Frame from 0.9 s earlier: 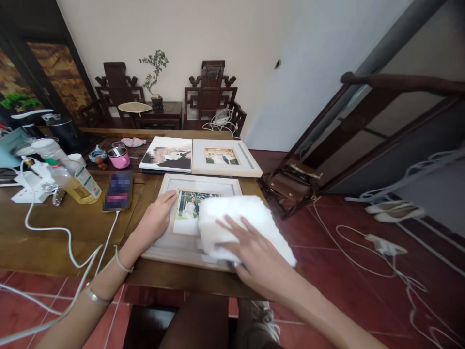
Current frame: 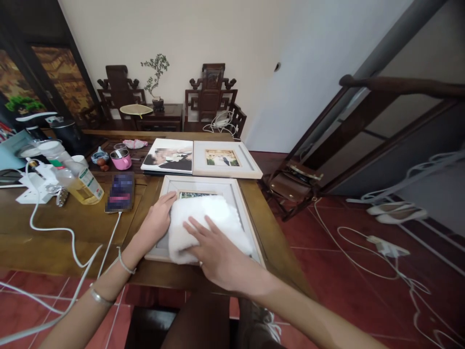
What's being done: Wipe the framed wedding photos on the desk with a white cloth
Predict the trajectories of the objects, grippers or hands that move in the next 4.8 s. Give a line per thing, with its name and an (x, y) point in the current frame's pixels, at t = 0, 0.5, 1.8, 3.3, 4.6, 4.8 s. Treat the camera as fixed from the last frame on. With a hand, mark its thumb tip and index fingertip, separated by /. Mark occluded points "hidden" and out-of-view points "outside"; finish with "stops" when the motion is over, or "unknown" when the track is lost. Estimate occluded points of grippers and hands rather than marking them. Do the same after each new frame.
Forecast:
white fluffy cloth: (207, 227) (254, 208) (238, 184) (233, 178) (221, 230) (208, 183)
right hand: (203, 259)/(188, 254) (260, 233)/(238, 230) (238, 200)/(217, 195) (231, 200)/(212, 189) (219, 255)/(194, 246) (198, 205)/(186, 196)

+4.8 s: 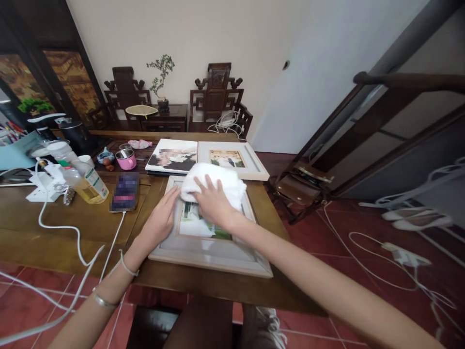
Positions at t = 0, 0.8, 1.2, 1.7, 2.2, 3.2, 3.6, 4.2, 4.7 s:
white fluffy cloth: (213, 184) (271, 236) (200, 180) (253, 187) (259, 211) (215, 247) (268, 252) (253, 179) (252, 234)
left hand: (175, 203)/(182, 189) (177, 209)/(186, 199) (172, 211)/(187, 200) (168, 213)/(185, 198) (168, 214)/(184, 199) (171, 211)/(185, 197) (168, 214)/(184, 198) stops
right hand: (202, 206)/(190, 197) (273, 268)/(240, 262) (209, 196)/(189, 190) (257, 204)/(231, 202) (268, 234)/(237, 218) (210, 286)/(195, 277) (266, 292)/(241, 285) (251, 201)/(234, 190) (251, 264)/(223, 243)

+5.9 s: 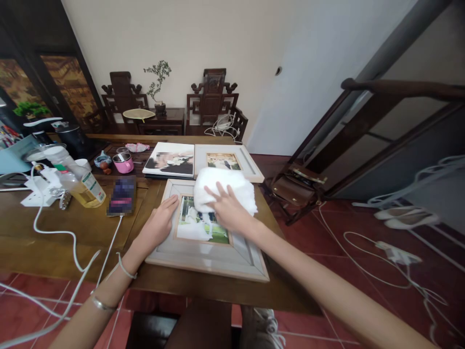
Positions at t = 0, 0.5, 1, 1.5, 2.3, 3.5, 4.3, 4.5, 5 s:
white fluffy cloth: (224, 191) (217, 231) (213, 216) (200, 196) (237, 195) (250, 207) (256, 179) (233, 179) (246, 263)
left hand: (165, 217)/(180, 201) (166, 216)/(181, 201) (168, 215)/(181, 200) (169, 202)/(174, 190) (172, 215)/(184, 204) stops
right hand: (221, 213)/(203, 205) (218, 259)/(193, 251) (211, 242)/(191, 235) (186, 219)/(178, 213) (236, 215)/(214, 203) (252, 227)/(227, 215) (280, 212)/(242, 202) (242, 194)/(219, 190) (251, 297)/(219, 290)

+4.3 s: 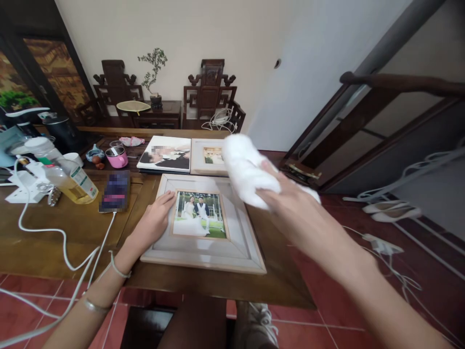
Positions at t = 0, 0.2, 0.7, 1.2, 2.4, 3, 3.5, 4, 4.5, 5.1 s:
white fluffy cloth: (254, 174) (231, 174) (243, 260) (232, 180) (232, 245) (225, 171) (229, 263) (230, 168) (232, 211) (272, 163)
right hand: (279, 209)/(239, 198) (239, 190)/(215, 186) (247, 295)/(215, 288) (229, 200)/(212, 189) (244, 277)/(204, 275) (230, 193)/(206, 190) (241, 300)/(206, 292) (234, 191)/(213, 184) (237, 226)/(225, 228) (270, 182)/(268, 192)

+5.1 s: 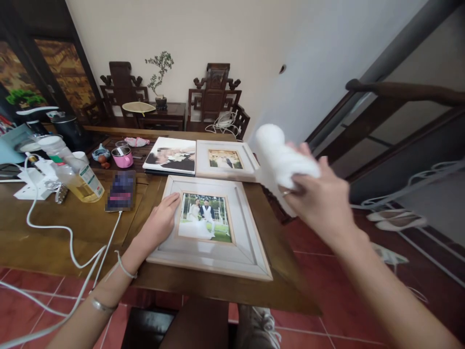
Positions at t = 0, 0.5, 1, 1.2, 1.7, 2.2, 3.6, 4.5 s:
white fluffy cloth: (282, 167) (242, 184) (226, 256) (236, 206) (242, 255) (225, 186) (231, 245) (245, 187)
right hand: (280, 186)/(277, 195) (239, 199)/(228, 191) (235, 286)/(205, 277) (240, 227)/(214, 216) (249, 273)/(214, 263) (224, 208)/(204, 198) (245, 277)/(212, 271) (251, 203)/(225, 200)

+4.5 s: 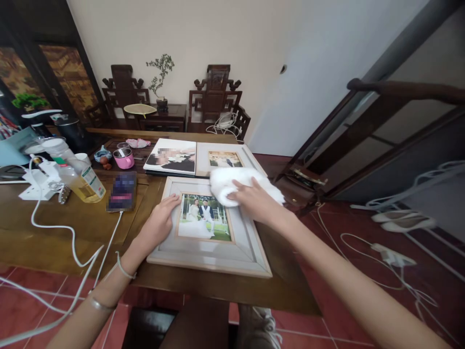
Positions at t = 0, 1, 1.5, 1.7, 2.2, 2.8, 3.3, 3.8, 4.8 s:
white fluffy cloth: (243, 187) (239, 197) (226, 231) (232, 191) (229, 272) (216, 194) (211, 254) (199, 203) (244, 196)
left hand: (167, 212)/(182, 201) (168, 213)/(183, 198) (168, 213)/(183, 201) (167, 215)/(183, 201) (168, 212)/(182, 199) (167, 214)/(182, 199) (169, 214)/(182, 200) (169, 200)/(176, 190) (167, 213)/(183, 200)
right hand: (249, 203)/(224, 200) (238, 219)/(219, 211) (223, 258)/(201, 245) (227, 210)/(210, 198) (222, 317)/(195, 298) (210, 216)/(195, 207) (216, 287)/(187, 280) (193, 224)/(179, 215) (251, 217)/(227, 211)

